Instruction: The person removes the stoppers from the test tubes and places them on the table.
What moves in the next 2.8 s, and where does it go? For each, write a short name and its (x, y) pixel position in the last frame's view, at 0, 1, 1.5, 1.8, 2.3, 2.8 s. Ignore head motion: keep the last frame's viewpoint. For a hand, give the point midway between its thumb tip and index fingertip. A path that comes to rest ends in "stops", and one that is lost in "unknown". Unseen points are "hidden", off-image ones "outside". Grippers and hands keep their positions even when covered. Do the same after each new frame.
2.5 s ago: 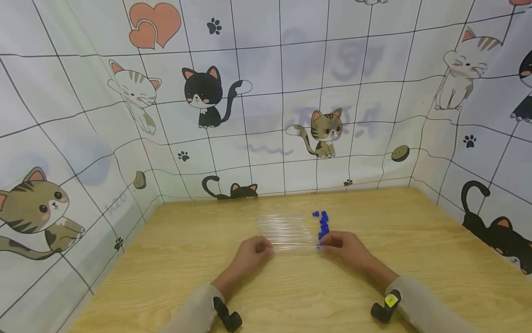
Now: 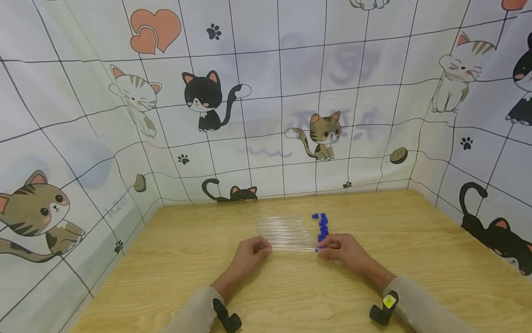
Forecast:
blue stopper: (318, 250) (319, 245) stops
left hand: (274, 250) (274, 251) (274, 250) (274, 249) (265, 244) (268, 247)
right hand: (322, 251) (321, 247) (321, 247) (323, 243) (329, 239) (326, 243)

